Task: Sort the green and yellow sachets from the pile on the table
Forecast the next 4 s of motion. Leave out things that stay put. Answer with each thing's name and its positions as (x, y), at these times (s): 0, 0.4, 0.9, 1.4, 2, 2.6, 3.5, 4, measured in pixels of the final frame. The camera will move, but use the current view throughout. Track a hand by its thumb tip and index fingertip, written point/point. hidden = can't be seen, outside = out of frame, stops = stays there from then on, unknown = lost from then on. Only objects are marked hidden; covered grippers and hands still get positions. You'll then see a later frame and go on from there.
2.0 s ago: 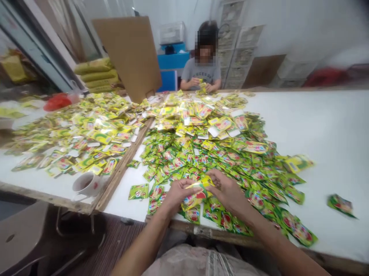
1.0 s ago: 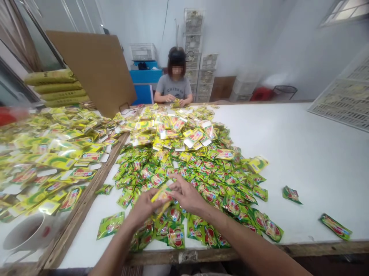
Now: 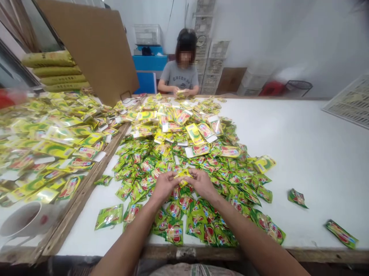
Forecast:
yellow pouch with white flap: (198, 151) (198, 151) (198, 151) (198, 151) (198, 151) (200, 151) (187, 199) (182, 202)
small yellow sachet: (183, 176) (166, 176) (177, 188) (180, 193) (193, 183) (213, 182) (203, 176) (194, 181)
left hand: (187, 177)/(183, 177) (168, 176)/(165, 174) (179, 186)/(175, 184) (181, 189)/(177, 190) (195, 184)/(189, 184) (199, 152)/(195, 146) (188, 193)/(182, 189) (188, 194)/(185, 191)
right hand: (182, 175)/(186, 180) (185, 185)/(190, 181) (187, 187)/(187, 184) (186, 191)/(184, 185) (191, 190)/(191, 174) (210, 181)/(208, 181) (198, 178)/(200, 175) (190, 182)/(196, 179)

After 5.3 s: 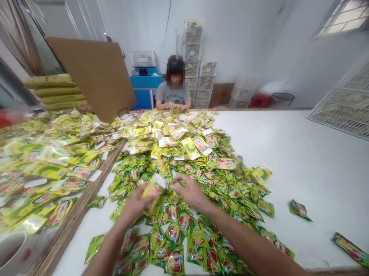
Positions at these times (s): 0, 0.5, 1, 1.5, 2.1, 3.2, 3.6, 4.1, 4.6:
yellow pouch with green ring print: (190, 149) (190, 148) (192, 152) (161, 220) (163, 221) (177, 219) (179, 231) (174, 220) (181, 223)
small yellow sachet: hidden hidden hidden (161, 163) (180, 179) (197, 193) (188, 191) (196, 205) (197, 210)
left hand: (157, 190)/(155, 188) (141, 171)/(128, 158) (136, 186)/(133, 180) (155, 213)/(150, 197) (160, 222)/(153, 221) (179, 229)/(173, 208) (178, 238)/(172, 230) (174, 216)/(171, 213) (181, 222)/(177, 218)
right hand: (173, 183)/(173, 180) (195, 157)/(195, 153) (191, 158)/(194, 150) (157, 167)/(158, 163) (177, 181)/(178, 176) (195, 190)/(198, 183) (185, 191)/(187, 186) (198, 199)/(193, 196) (199, 205)/(194, 207)

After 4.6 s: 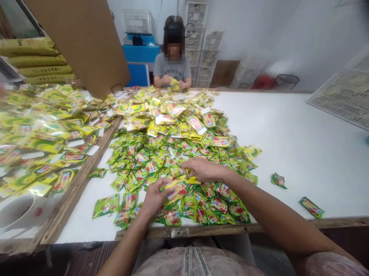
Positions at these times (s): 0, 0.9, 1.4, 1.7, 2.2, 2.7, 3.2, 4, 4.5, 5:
yellow pouch with green ring print: (176, 189) (175, 186) (182, 193) (179, 193) (181, 191) (178, 192) (179, 195) (178, 198) (175, 183) hidden
small yellow sachet: (191, 179) (199, 169) (192, 173) (191, 174) (189, 177) (187, 181) (188, 184) hidden hidden hidden
left hand: (176, 188)/(172, 186) (174, 184)/(170, 183) (185, 192)/(183, 184) (182, 188)/(181, 183) (181, 186)/(180, 179) (178, 184)/(179, 178) (179, 188)/(180, 182) (180, 188)/(180, 184) (181, 188)/(180, 181) (160, 150)/(154, 149)
right hand: (193, 175)/(189, 176) (197, 169)/(201, 167) (193, 170)/(195, 174) (190, 176)/(196, 179) (191, 178)/(191, 181) (193, 173)/(194, 174) (192, 177)/(190, 181) (186, 184)/(180, 176) (178, 183)/(176, 166) (213, 148)/(218, 141)

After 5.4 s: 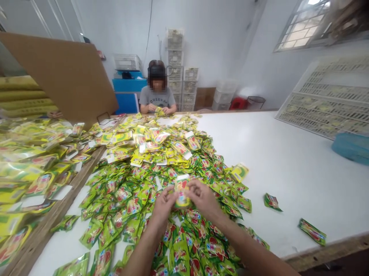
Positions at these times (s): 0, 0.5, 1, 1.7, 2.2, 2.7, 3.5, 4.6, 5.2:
yellow pouch with watermelon print: (182, 192) (164, 188) (169, 200) (172, 210) (166, 199) (168, 207) (165, 212) (55, 167) hidden
small yellow sachet: hidden (176, 163) (190, 183) (182, 198) (175, 184) hidden hidden hidden hidden
small yellow sachet: hidden hidden hidden hidden hidden hidden hidden (166, 170) (181, 184)
left hand: (179, 191)/(177, 187) (163, 188)/(161, 185) (171, 195)/(169, 193) (175, 203)/(174, 199) (167, 194)/(164, 190) (169, 196)/(168, 192) (170, 200)/(170, 194) (89, 165)/(69, 161) (148, 192)/(146, 200)
right hand: (187, 188)/(187, 189) (183, 166)/(176, 164) (186, 182)/(189, 177) (178, 194)/(178, 193) (187, 169)/(185, 170) (181, 185)/(187, 186) (176, 195)/(183, 197) (167, 169)/(168, 163) (179, 184)/(182, 179)

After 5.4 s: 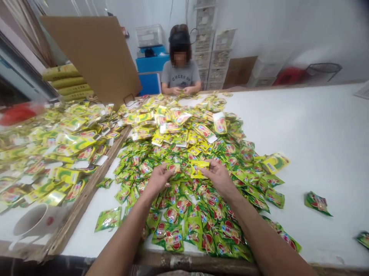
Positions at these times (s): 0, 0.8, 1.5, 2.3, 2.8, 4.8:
yellow pouch with white flap: hidden hidden (192, 155) (193, 170) (193, 187) hidden
small yellow sachet: (199, 169) (204, 171) (219, 161) (211, 165) (207, 174) hidden
left hand: (177, 168)/(175, 171) (199, 170)/(194, 162) (186, 159)/(192, 149) (198, 167)/(193, 168) (196, 181)/(195, 180) (116, 132)/(94, 126)
right hand: (198, 169)/(200, 165) (204, 169)/(205, 171) (219, 158)/(212, 155) (209, 164)/(207, 163) (206, 172)/(205, 171) (184, 150)/(183, 143)

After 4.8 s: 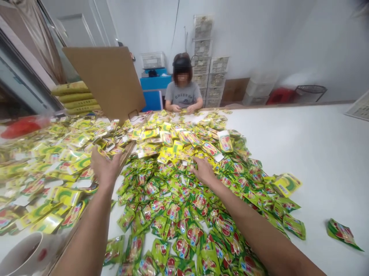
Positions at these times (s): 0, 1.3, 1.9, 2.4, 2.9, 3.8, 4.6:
yellow pouch with white flap: hidden (190, 159) (190, 159) (195, 162) (197, 175) (205, 215) (199, 219)
small yellow sachet: hidden (205, 202) (210, 198) (218, 198) (232, 203) (228, 199) (210, 203)
left hand: (126, 150)/(105, 144) (202, 194)/(197, 200) (211, 196)/(201, 195) (200, 159)/(190, 145) unknown
right hand: (192, 168)/(191, 161) (208, 197)/(210, 200) (211, 199)/(211, 197) (217, 197)/(216, 194) (229, 204)/(225, 199) (226, 198)/(229, 188) (215, 206)/(215, 204)

